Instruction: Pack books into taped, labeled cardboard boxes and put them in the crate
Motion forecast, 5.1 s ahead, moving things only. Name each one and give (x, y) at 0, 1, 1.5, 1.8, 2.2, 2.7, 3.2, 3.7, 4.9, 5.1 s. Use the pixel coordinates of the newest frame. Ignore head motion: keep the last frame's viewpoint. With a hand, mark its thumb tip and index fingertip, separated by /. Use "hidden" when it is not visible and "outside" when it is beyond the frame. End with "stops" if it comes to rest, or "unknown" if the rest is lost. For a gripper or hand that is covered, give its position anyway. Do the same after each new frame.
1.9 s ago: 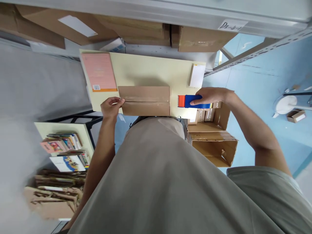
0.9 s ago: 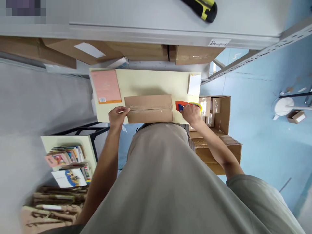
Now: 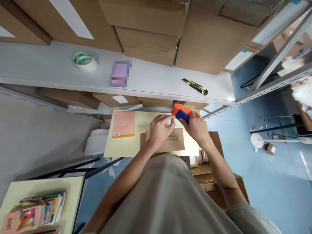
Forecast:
small cardboard box with white label: (168, 140) (168, 140) (164, 140) (165, 139) (164, 130) (160, 133) (158, 128) (159, 124) (160, 127) (160, 127)
orange and blue tape dispenser: (185, 113) (161, 82) stops
left hand: (172, 118)/(177, 118) (151, 122)/(154, 119) (153, 141)/(151, 138) (153, 140)/(149, 145) (145, 140)/(144, 137) (143, 146)/(143, 143) (139, 125)/(140, 128) unknown
right hand: (182, 119)/(189, 118) (162, 89)/(166, 77) (175, 138)/(184, 133) (176, 138)/(180, 134) (183, 138)/(189, 127) (178, 141)/(179, 134) (181, 126)/(179, 125) (175, 130)/(176, 130) (174, 119)/(175, 117) (174, 111)/(175, 113)

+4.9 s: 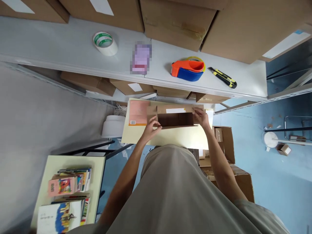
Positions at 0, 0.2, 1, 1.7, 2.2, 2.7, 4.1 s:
pink book with orange stripe: (138, 112) (138, 112) (138, 112) (138, 112) (132, 111) (130, 114) (183, 128)
left hand: (161, 127)/(159, 126) (163, 133)/(162, 127) (149, 130)/(149, 126) (134, 119)/(132, 116) (132, 117)/(132, 116) (124, 118)/(121, 112) (178, 123)/(176, 123)
right hand: (192, 112)/(192, 109) (193, 104)/(192, 105) (196, 106)/(199, 102) (142, 118)/(146, 115) (134, 116)/(136, 115) (138, 121)/(137, 119) (185, 121)/(181, 121)

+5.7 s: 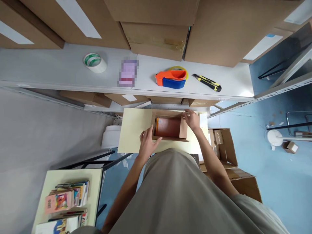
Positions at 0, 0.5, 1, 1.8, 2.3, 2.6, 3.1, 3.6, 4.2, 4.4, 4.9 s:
left hand: (160, 137)/(154, 125) (165, 125)/(152, 114) (155, 124)/(153, 122) (155, 130)/(152, 129) (156, 130)/(152, 129) (156, 130)/(152, 129) (156, 129)/(151, 129) (156, 130)/(151, 130) (156, 130)/(152, 130) (155, 131)/(151, 129) (164, 94)/(163, 86)
right hand: (184, 111)/(183, 111) (183, 114)/(182, 116) (184, 128)/(183, 126) (186, 127)/(186, 127) (173, 129)/(177, 124) (164, 130)/(169, 123) (176, 130)/(180, 126) (166, 132)/(170, 127) (164, 133)/(167, 127) (163, 134)/(166, 128) (177, 98)/(178, 87)

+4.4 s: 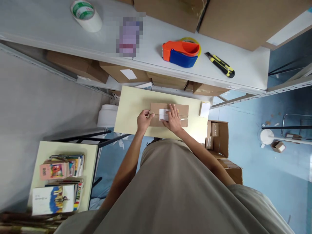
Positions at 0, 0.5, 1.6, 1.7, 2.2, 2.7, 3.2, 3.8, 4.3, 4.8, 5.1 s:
orange and blue tape dispenser: (182, 53) (182, 53) (146, 115) (145, 119) (139, 127) (147, 126) (161, 113) (161, 112) (161, 114) (167, 115) (197, 113)
left hand: (153, 114)/(150, 112) (170, 71)/(169, 62) (144, 128)/(145, 127) (137, 126)/(138, 121) (127, 118)/(136, 121) (140, 119)/(143, 122) (143, 110)/(145, 114) (151, 112)/(151, 116) (150, 113)/(148, 114) (156, 114)/(154, 115) (155, 113)/(153, 114)
right hand: (162, 119)/(165, 113) (184, 78)/(186, 66) (143, 125)/(148, 119) (142, 128)/(147, 121) (144, 137)/(150, 129) (144, 129)/(156, 129) (157, 116)/(175, 119) (156, 115)/(172, 117) (156, 117)/(172, 119) (161, 119)/(176, 119) (191, 118)/(204, 117)

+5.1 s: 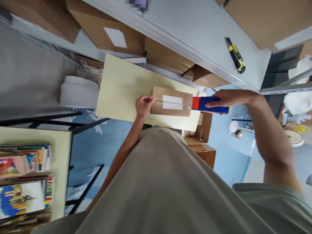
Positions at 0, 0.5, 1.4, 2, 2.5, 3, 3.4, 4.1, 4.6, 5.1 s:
small cardboard box with white label: (171, 102) (163, 101) (162, 101) (161, 101) (162, 101) (169, 101) (158, 86) (149, 85) stops
orange and blue tape dispenser: (210, 105) (215, 107) (210, 108) (193, 107) (194, 110) (198, 102) (183, 104) (174, 119) (180, 122) (185, 126)
right hand: (203, 109)/(213, 109) (212, 109)/(217, 109) (206, 111)/(209, 110) (191, 110)/(192, 108) (191, 111)/(193, 110) (198, 97)/(195, 105) (184, 102)/(180, 107) (171, 123)/(175, 119) (179, 129)/(179, 123) (183, 133)/(181, 123)

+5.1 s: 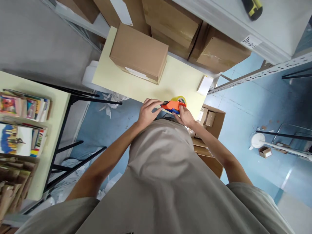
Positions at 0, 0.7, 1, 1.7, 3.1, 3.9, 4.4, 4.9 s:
small cardboard box with white label: (139, 53) (139, 53) (139, 53) (139, 53) (139, 53) (139, 53) (139, 53) (145, 61)
orange and blue tape dispenser: (174, 105) (165, 108) (165, 111) (164, 108) (176, 97) (177, 90) (178, 93) (168, 101)
left hand: (163, 107)/(164, 104) (155, 111)/(156, 107) (152, 109)/(153, 108) (155, 103)/(154, 103) (148, 85)/(147, 86) (150, 79)/(147, 80) (157, 77)/(157, 82) (154, 84)/(152, 90)
right hand: (172, 114)/(174, 105) (164, 117)/(166, 110) (165, 120)/(168, 112) (162, 113)/(169, 105) (175, 101)/(181, 96) (172, 94)/(180, 91) (172, 96)/(180, 95) (164, 106)/(168, 101)

